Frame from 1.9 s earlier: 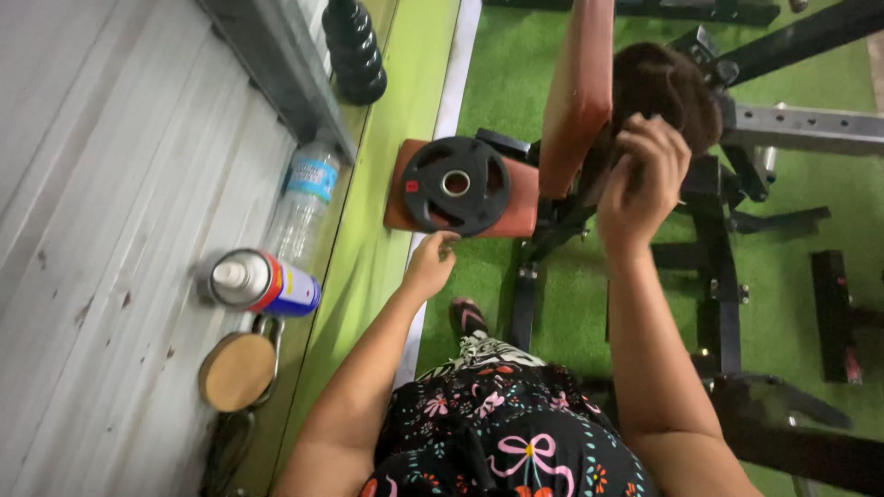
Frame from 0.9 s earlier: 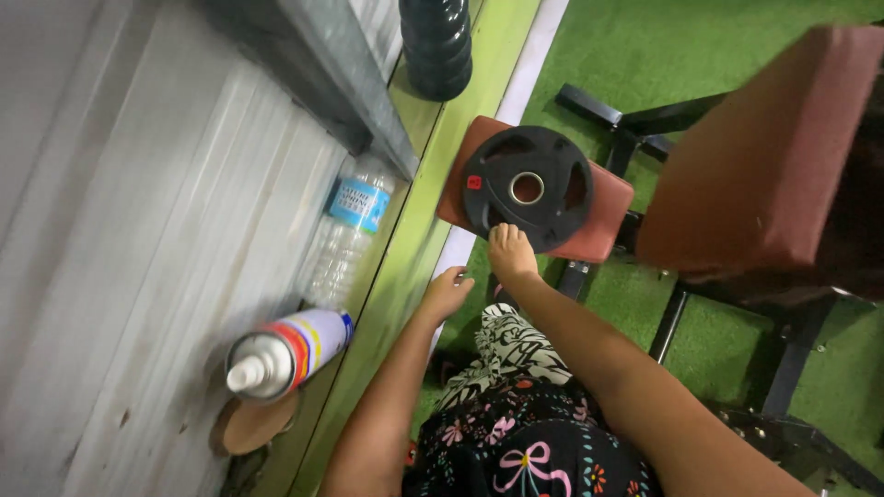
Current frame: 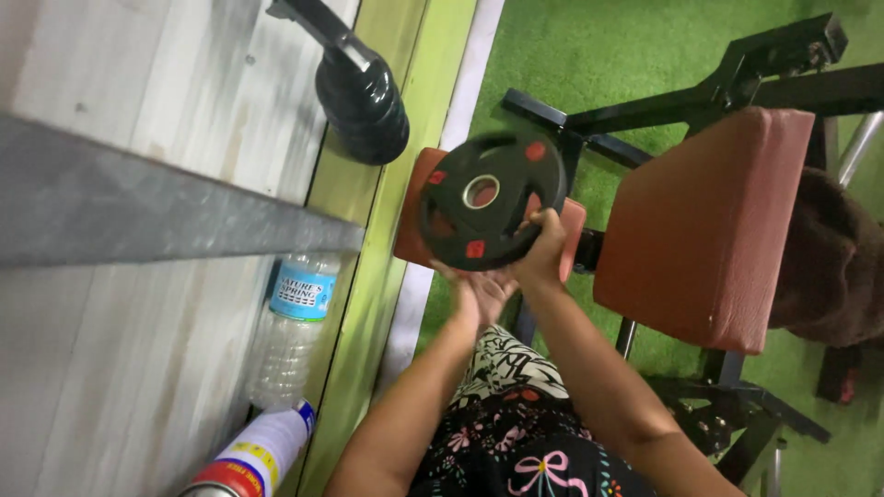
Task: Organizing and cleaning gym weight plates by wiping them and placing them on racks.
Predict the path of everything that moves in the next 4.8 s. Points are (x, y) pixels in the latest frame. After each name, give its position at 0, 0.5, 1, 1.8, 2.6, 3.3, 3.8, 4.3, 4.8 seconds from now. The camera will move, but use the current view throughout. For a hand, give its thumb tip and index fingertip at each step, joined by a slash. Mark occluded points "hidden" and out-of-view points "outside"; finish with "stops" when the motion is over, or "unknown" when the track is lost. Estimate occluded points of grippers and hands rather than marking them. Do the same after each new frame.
black weight plate with red labels: (483, 195) (501, 229) (516, 252) stops
black ribbed spray bottle: (359, 94) (359, 94) (359, 94) (359, 94) (508, 441) (479, 438) (469, 387) (467, 360) (497, 378)
left hand: (433, 263)/(494, 239) (453, 264)/(476, 267) (477, 288)/(475, 277) (439, 307)/(442, 289) (549, 467)/(491, 393) (508, 408)/(497, 382) (495, 346)/(482, 333) (484, 307)/(474, 294) (529, 340)/(517, 320)
right hand: (538, 208)/(532, 214) (546, 258)/(542, 257) (493, 289)/(502, 255) (393, 110)/(465, 10) (494, 443)/(530, 410) (496, 436)/(506, 403) (519, 381)/(520, 361) (509, 340)/(508, 323) (533, 364)/(533, 346)

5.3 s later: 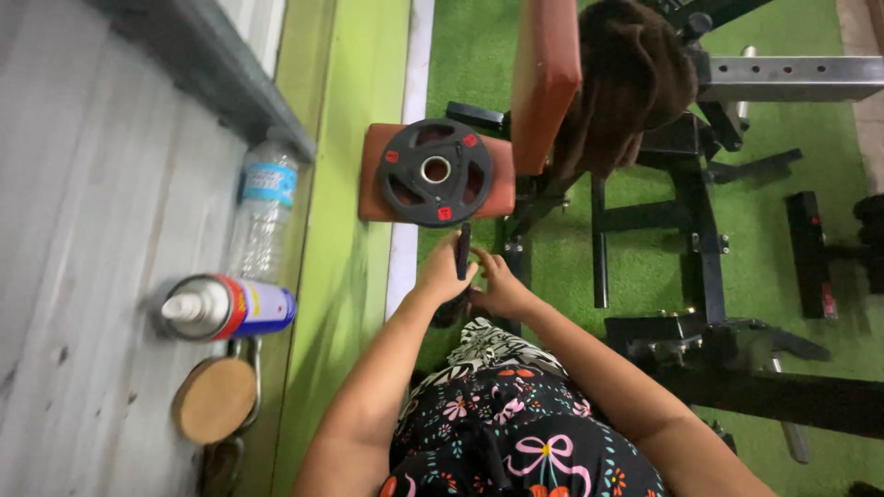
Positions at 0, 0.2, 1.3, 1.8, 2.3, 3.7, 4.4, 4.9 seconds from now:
brown towel: (628, 83) (628, 83) (628, 83) (628, 83) (629, 54) (451, 157) (443, 193) (390, 145)
black ribbed spray bottle: (453, 287) (455, 287) (298, 65) (274, 58) stops
left hand: (475, 264)/(463, 236) (464, 262)/(449, 230) (359, 188)/(331, 163) (422, 177)/(398, 142) (529, 210)/(526, 168) (416, 229)/(402, 190) (413, 225)/(406, 195) (401, 244)/(389, 215)
right hand: (467, 295)/(476, 251) (447, 320)/(459, 252) (282, 101)/(296, 25) (408, 107)/(416, 39) (622, 84)/(647, 39) (438, 140)/(445, 109) (447, 199)/(435, 175) (374, 127)/(361, 108)

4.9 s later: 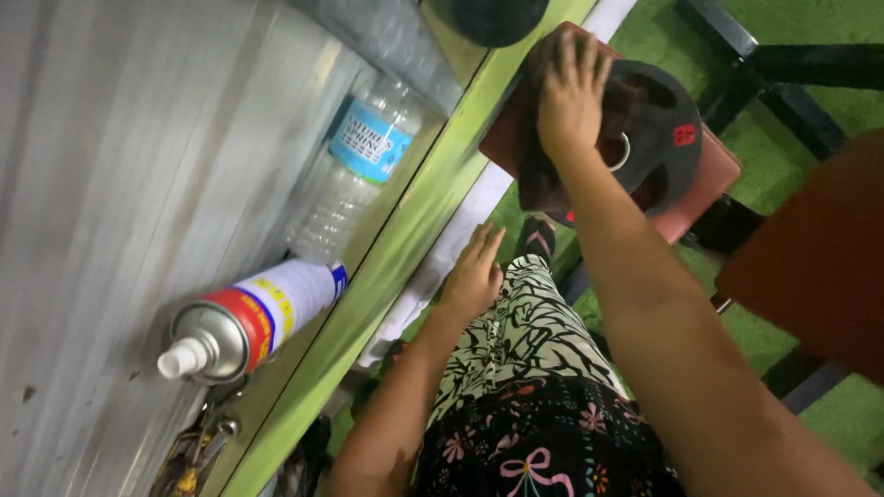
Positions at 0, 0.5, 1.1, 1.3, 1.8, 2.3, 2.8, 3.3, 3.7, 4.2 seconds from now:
brown towel: (555, 117) (542, 220) (596, 222) (632, 196) (612, 136) (578, 160) (585, 150) (533, 165) (554, 150) (566, 189)
left hand: (496, 267)/(501, 227) (490, 279)/(500, 245) (536, 245)/(546, 195) (533, 247)/(542, 195) (536, 250)/(542, 198) (522, 254)/(536, 203) (516, 253)/(532, 205) (513, 254)/(531, 209) (509, 250)/(525, 210) (505, 280)/(509, 255)
right hand: (551, 91)/(551, 55) (541, 255)/(529, 234) (568, 243)/(590, 215) (604, 198)/(636, 182) (577, 136)/(603, 111) (602, 239)/(616, 219) (581, 160)/(613, 112) (510, 151)/(508, 102) (584, 184)/(578, 152) (553, 267)/(558, 232)

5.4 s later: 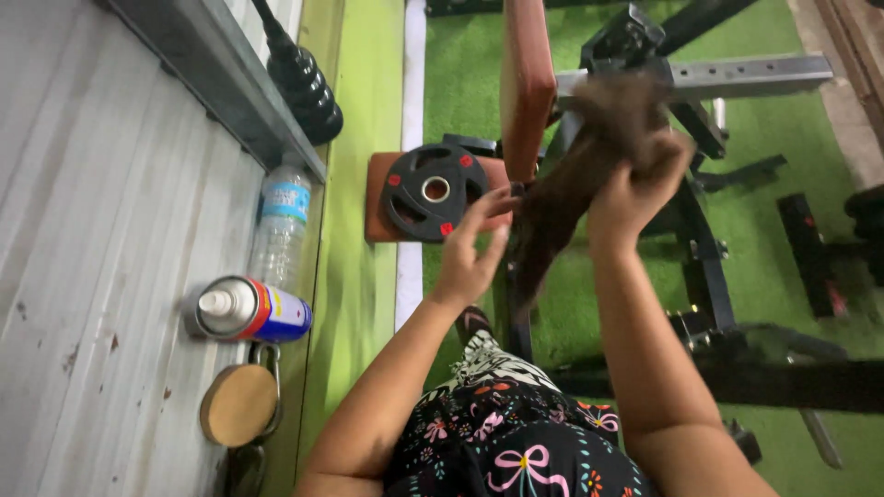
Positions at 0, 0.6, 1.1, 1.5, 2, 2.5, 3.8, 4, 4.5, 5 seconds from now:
black weight plate with red labels: (435, 191) (435, 191) (435, 191) (418, 201) (441, 227) (442, 247) (444, 244) (444, 246) (443, 258) (485, 311)
brown towel: (587, 159) (572, 108) stops
left hand: (507, 226)/(509, 192) (411, 247)/(413, 238) (407, 257)/(415, 260) (411, 258)/(415, 255) (410, 264)/(413, 269) (390, 238)/(404, 247) (399, 221)/(398, 258) (399, 224)/(401, 262) (399, 227)/(400, 258) (447, 277)/(438, 303)
right hand: (623, 160)/(651, 141) (459, 204)/(445, 193) (456, 232)/(454, 247) (449, 221)/(447, 238) (470, 248)/(476, 251) (478, 267)/(478, 266) (493, 219)/(493, 244) (491, 220)/(492, 235) (500, 240)/(493, 254) (553, 292)/(535, 308)

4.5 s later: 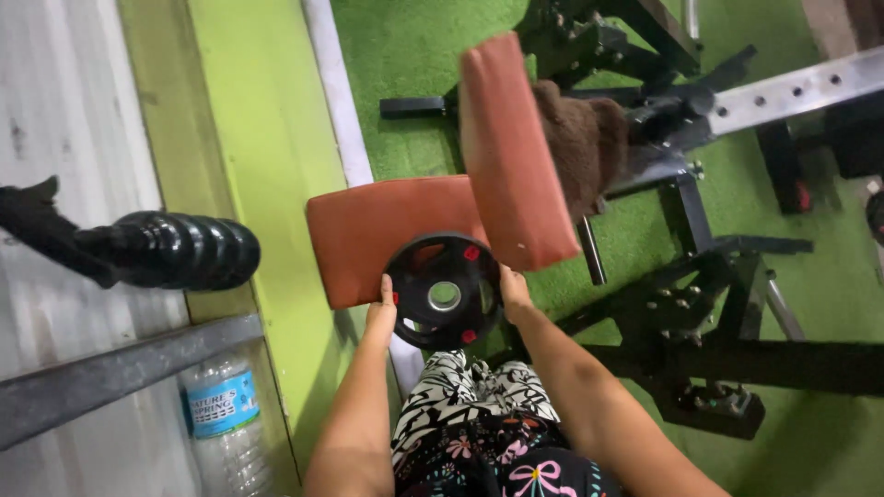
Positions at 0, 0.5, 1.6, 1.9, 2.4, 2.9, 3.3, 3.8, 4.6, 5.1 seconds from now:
black weight plate with red labels: (443, 294) (524, 359) (736, 410) (791, 422) (840, 393) (844, 352) (850, 334) (863, 335) outside outside
left hand: (385, 277)/(393, 299) (454, 319)/(447, 339) (672, 328)/(630, 326) (736, 340)/(688, 333) (786, 317)/(732, 312) (785, 282)/(737, 275) (784, 264)/(731, 261) (772, 258)/(716, 265) (854, 268)/(783, 263) outside/(879, 258)
right hand: (504, 261)/(496, 269) (576, 320)/(556, 334) (766, 421)/(732, 415) (810, 433)/(773, 425) (851, 404)/(812, 397) (857, 376)/(817, 370) (862, 360)/(821, 353) outside/(848, 347) outside/(850, 355) outside

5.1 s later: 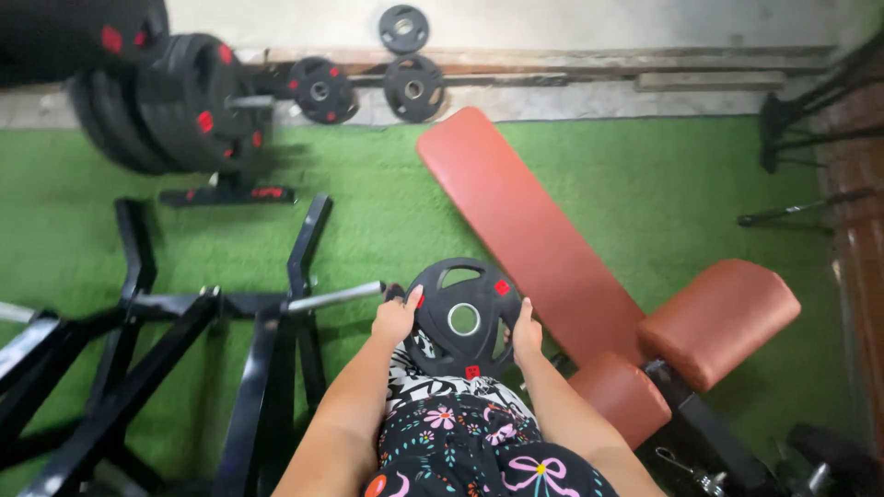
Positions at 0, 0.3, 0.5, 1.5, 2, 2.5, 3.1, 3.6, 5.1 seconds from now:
black weight plate with red labels: (464, 319) (469, 307) (469, 289) (436, 228) (439, 227) (443, 222) (391, 87) outside outside
left hand: (419, 288)/(405, 302) (424, 277)/(409, 302) (423, 259)/(410, 283) (380, 218)/(382, 257) (381, 224)/(392, 259) (384, 210)/(396, 249) (287, 70)/(289, 108) outside outside
right hand: (528, 297)/(506, 321) (532, 282)/(512, 307) (534, 266)/(512, 290) (491, 180)/(482, 217) (482, 169)/(477, 204) (498, 169)/(489, 205) (499, 15)/(471, 55) outside outside

